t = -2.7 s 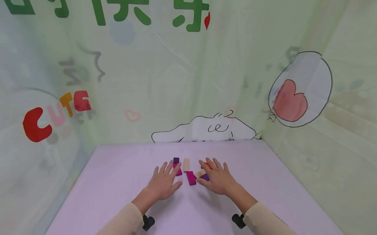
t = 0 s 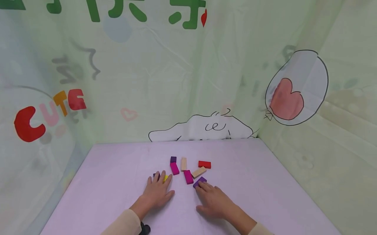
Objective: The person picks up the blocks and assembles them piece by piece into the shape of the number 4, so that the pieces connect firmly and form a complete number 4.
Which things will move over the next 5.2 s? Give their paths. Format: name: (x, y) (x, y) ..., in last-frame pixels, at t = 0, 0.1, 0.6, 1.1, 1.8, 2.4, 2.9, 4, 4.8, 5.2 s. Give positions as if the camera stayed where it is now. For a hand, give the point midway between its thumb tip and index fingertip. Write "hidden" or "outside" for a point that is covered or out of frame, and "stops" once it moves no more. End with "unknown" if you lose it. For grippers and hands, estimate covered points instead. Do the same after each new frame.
purple rectangular block: (200, 183) (199, 184) (197, 187) (194, 190) (193, 196) (193, 200) (191, 207) (190, 213) stops
right hand: (204, 198) (203, 200) (201, 204) (200, 208) (200, 215) (199, 219) (198, 223) stops

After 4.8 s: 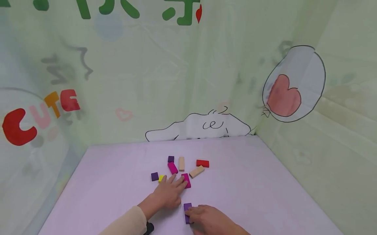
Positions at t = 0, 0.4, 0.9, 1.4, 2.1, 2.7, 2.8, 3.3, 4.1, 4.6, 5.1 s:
magenta rectangular block: (186, 181) (186, 184) (186, 187) (187, 192) (187, 194) stops
left hand: (193, 190) (193, 194) (193, 198) (193, 204) (194, 207) (194, 208) (194, 208) (194, 208) (196, 210) stops

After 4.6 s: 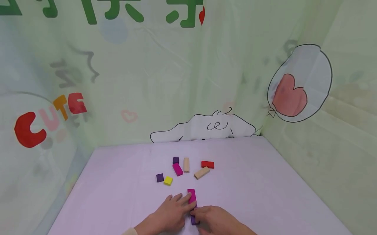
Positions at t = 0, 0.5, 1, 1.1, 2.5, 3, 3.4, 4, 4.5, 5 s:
right hand: (201, 224) (200, 226) (202, 213) (203, 208) (207, 186) (202, 185) (196, 182) (186, 182) (184, 182) (189, 183)

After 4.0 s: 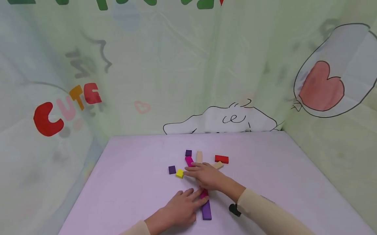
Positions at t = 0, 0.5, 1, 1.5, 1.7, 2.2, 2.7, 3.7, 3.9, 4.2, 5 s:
small yellow square block: (180, 174) (180, 173) (187, 173) (195, 174) (195, 175) (195, 176) (197, 176) (201, 178) stops
right hand: (198, 177) (196, 178) (202, 178) (206, 179) (206, 178) (201, 180) (205, 181) (210, 183) stops

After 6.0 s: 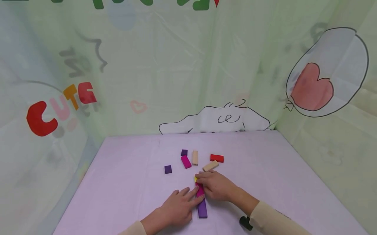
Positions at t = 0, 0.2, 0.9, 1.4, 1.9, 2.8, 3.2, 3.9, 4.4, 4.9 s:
red rectangular block: (217, 158) (217, 158) (217, 158) (217, 158) (216, 158) (217, 158) (220, 160) (224, 161) (225, 163) (226, 165)
right hand: (207, 185) (207, 185) (210, 177) (221, 163) (227, 159) (229, 161) (231, 163) (236, 165) (237, 167) (238, 168)

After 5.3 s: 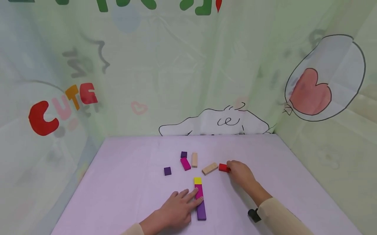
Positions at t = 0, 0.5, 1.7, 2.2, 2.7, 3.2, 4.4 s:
red rectangular block: (225, 168) (225, 170) (222, 173) (220, 174) (217, 175) (214, 177) (210, 180)
right hand: (237, 171) (237, 173) (235, 175) (233, 177) (230, 178) (227, 179) (223, 182)

